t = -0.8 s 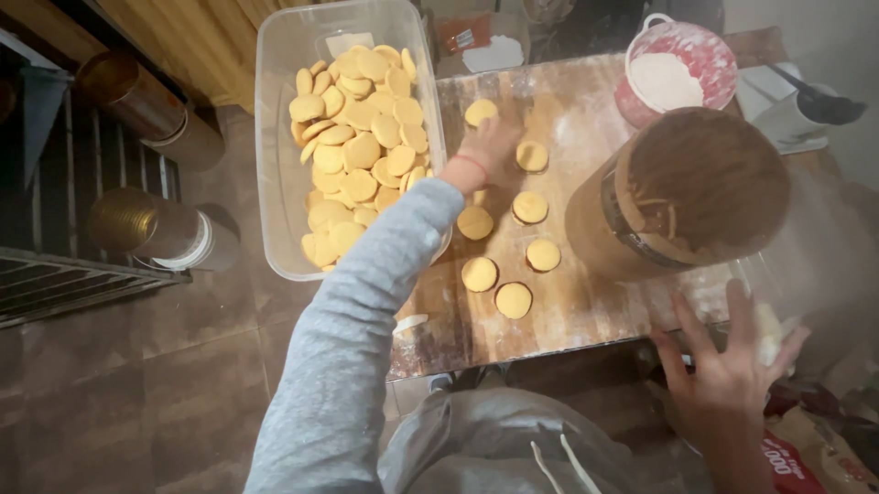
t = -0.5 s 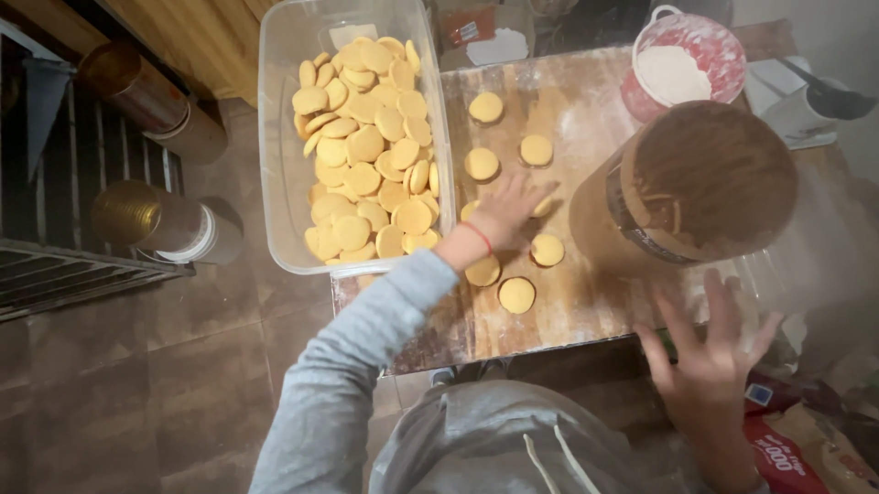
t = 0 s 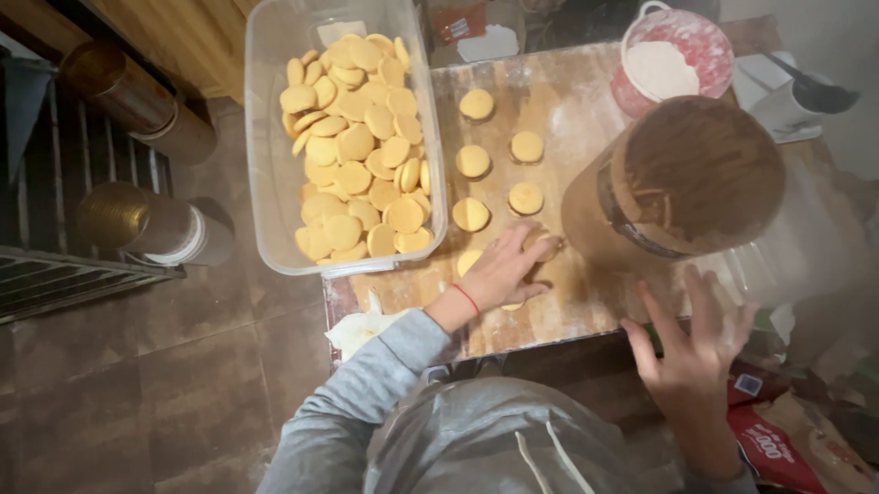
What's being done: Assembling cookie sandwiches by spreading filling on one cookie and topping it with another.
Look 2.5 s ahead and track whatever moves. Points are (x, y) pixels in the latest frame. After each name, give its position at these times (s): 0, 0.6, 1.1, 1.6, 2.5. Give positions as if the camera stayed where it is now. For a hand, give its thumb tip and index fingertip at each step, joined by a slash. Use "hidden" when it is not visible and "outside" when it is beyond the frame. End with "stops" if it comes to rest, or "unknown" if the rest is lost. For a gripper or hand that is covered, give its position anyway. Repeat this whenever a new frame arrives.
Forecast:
left hand: (543, 290)/(553, 239) (551, 288)/(550, 239) (484, 241)/(565, 253) (450, 306)/(439, 245) (303, 323)/(294, 274)
right hand: (624, 327)/(642, 291) (691, 322)/(736, 292) (665, 315)/(699, 280) (591, 294)/(610, 255) (510, 303)/(525, 259)

